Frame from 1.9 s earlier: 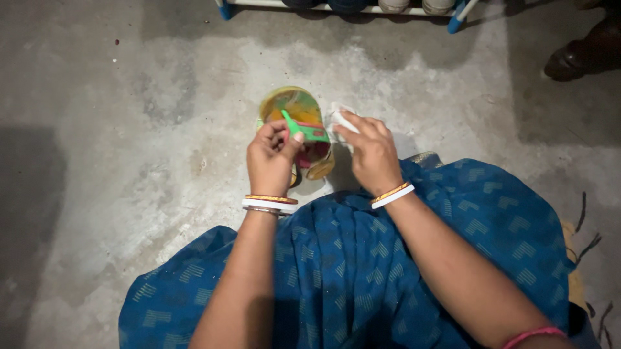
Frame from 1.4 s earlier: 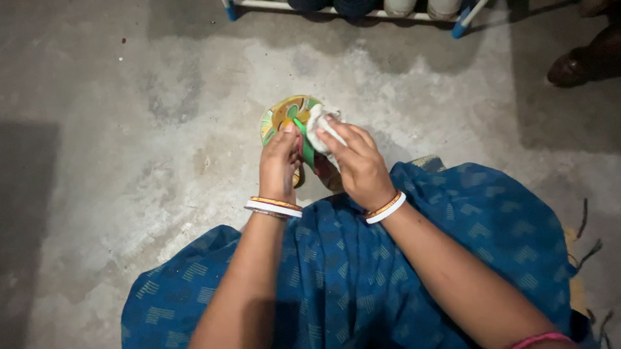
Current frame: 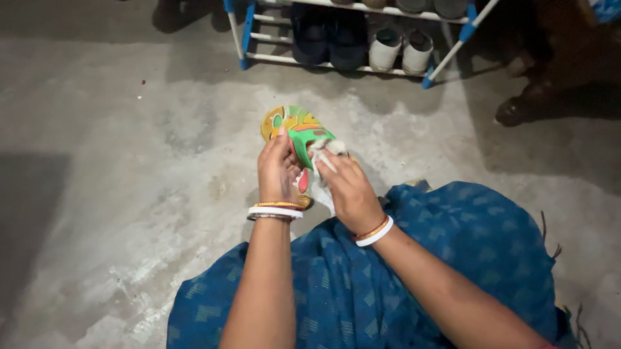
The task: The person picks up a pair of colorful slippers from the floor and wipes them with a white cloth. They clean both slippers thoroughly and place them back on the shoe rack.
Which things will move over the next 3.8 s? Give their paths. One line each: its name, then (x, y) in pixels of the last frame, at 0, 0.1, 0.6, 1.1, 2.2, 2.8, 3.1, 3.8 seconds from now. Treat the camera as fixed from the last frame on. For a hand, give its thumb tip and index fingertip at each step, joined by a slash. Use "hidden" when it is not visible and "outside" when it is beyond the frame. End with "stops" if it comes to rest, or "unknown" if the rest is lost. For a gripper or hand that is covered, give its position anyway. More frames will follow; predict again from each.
colorful flip-flop with green strap: (310, 147) (308, 148) (303, 160) (297, 154) (304, 166) (311, 165) (312, 162) (322, 156)
white cloth: (326, 163) (325, 167) (313, 142) (342, 150) (332, 165) (326, 155) (341, 155) (354, 137)
left hand: (279, 130)/(296, 136) (289, 134)/(298, 135) (303, 160)/(298, 142) (293, 152)/(286, 138) (302, 153)/(302, 144) (311, 157)/(308, 150) (302, 151)/(300, 144) (301, 157)/(299, 129)
right hand: (334, 181)/(319, 157) (335, 185)/(318, 165) (331, 166)/(318, 143) (351, 170)/(343, 147) (345, 172)/(323, 159) (324, 176)/(321, 148) (336, 167)/(339, 142) (349, 148)/(348, 129)

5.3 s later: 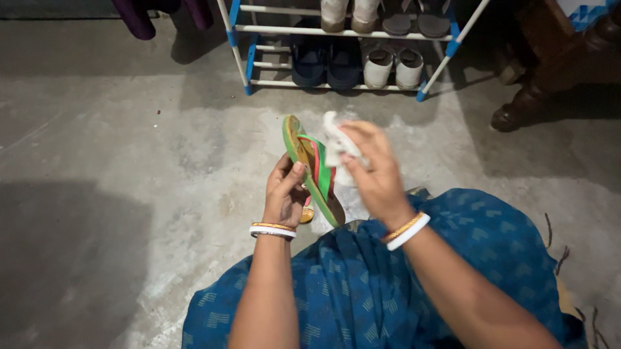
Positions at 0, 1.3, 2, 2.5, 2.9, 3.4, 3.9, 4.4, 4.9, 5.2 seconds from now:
colorful flip-flop with green strap: (312, 171) (299, 168) (311, 175) (329, 181) (306, 187) (318, 206) (320, 200) (322, 198) (310, 183) (312, 184)
white cloth: (339, 143) (317, 174) (343, 172) (352, 177) (340, 195) (326, 178) (308, 160) (331, 168) (347, 154) (329, 168)
left hand: (300, 164)/(303, 148) (285, 160)/(284, 142) (288, 168)/(303, 145) (320, 184)/(316, 181) (299, 179)/(298, 178) (308, 197)/(310, 195) (318, 191)/(317, 189) (320, 189)/(316, 185) (301, 175)/(300, 173) (300, 173)/(301, 172)
right hand: (347, 167)/(339, 140) (342, 197)/(319, 189) (336, 182)/(339, 154) (352, 185)/(349, 167) (348, 203)/(336, 184) (331, 191)/(323, 163) (317, 182)/(305, 163) (334, 180)/(331, 156) (351, 167)/(346, 147) (335, 182)/(326, 159)

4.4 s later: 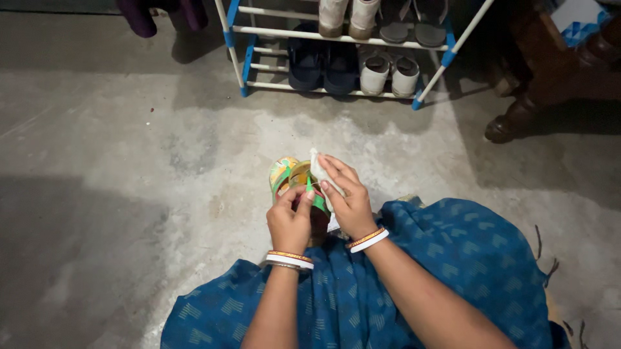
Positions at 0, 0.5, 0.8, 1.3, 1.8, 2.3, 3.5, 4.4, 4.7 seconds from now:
colorful flip-flop with green strap: (312, 202) (301, 186) (303, 187) (300, 184) (297, 177) (299, 174) (300, 179) (308, 193) (314, 191)
white cloth: (322, 173) (338, 159) (320, 172) (298, 176) (338, 180) (310, 179) (315, 162) (321, 166) (337, 182)
left hand: (310, 192)/(307, 188) (292, 177)/(291, 176) (291, 176)/(293, 174) (298, 182)/(300, 175) (288, 175)/(287, 167) (271, 169)/(283, 163) (292, 176)/(285, 163) (304, 184)/(304, 171) (311, 183)/(309, 172)
right hand: (325, 184)/(322, 160) (342, 172)/(338, 152) (325, 187)/(317, 163) (313, 193)/(297, 173) (349, 189)/(338, 169) (321, 206)/(301, 193) (331, 187)/(318, 164) (331, 181)/(313, 169) (353, 194)/(335, 184)

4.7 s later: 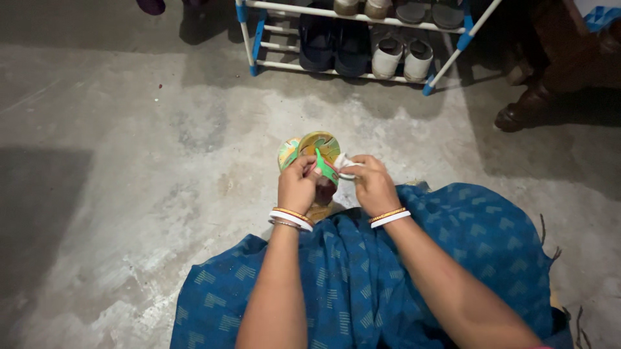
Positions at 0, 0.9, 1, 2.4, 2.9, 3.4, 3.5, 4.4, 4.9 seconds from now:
colorful flip-flop with green strap: (322, 174) (310, 160) (311, 162) (317, 168) (316, 168) (318, 168) (321, 169) (314, 170) (318, 173)
white cloth: (345, 167) (315, 188) (323, 187) (334, 144) (352, 151) (353, 147) (337, 138) (341, 167) (335, 146)
left hand: (320, 167)/(318, 156) (295, 148)/(307, 143) (295, 148)/(309, 146) (313, 167)/(309, 155) (307, 166)/(306, 156) (320, 164)/(311, 153) (324, 171)/(316, 160) (309, 161)/(304, 151) (315, 165)/(312, 155)
right hand: (361, 179)/(343, 168) (331, 199)/(314, 183) (336, 186)/(322, 170) (344, 160)/(335, 138) (363, 165)/(345, 148) (361, 167)/(345, 144) (345, 156)/(331, 135) (336, 160)/(334, 143) (335, 161)/(333, 135)

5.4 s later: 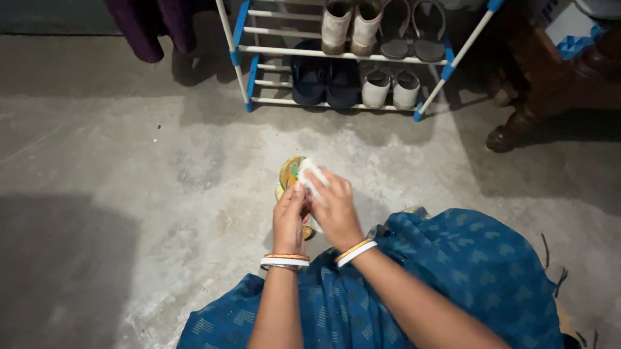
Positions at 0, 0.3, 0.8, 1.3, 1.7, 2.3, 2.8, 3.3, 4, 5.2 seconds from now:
colorful flip-flop with green strap: (304, 189) (301, 183) (298, 186) (295, 187) (308, 191) (306, 186) (305, 197) (318, 209) (322, 170) (298, 15)
white cloth: (312, 177) (306, 193) (311, 187) (323, 177) (323, 181) (336, 188) hidden hidden hidden hidden
left hand: (298, 184)/(311, 182) (265, 181)/(286, 173) (271, 179)/(286, 171) (280, 180)/(292, 172) (302, 189)/(307, 178) (301, 191)/(295, 177) (307, 199)/(298, 185) (317, 209)/(309, 192) (316, 186)/(300, 169) (280, 11)/(274, 5)
right hand: (316, 198)/(312, 174) (318, 216)/(303, 207) (321, 208)/(307, 184) (335, 199)/(320, 178) (335, 206)/(320, 180) (340, 207)/(332, 181) (343, 213)/(338, 193) (336, 211)/(336, 196) (342, 169)/(344, 159) (297, 30)/(305, 3)

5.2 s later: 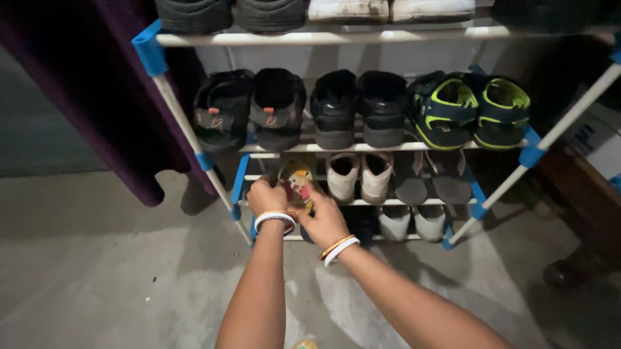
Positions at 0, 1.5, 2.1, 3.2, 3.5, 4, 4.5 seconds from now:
colorful flip-flop with green strap: (305, 345) (305, 345) (305, 345) outside outside outside outside
left hand: (280, 180)/(274, 173) (309, 216)/(277, 195) outside/(286, 319) outside outside outside outside
right hand: (299, 210)/(306, 178) (326, 245)/(328, 211) (352, 345)/(352, 304) outside outside outside outside

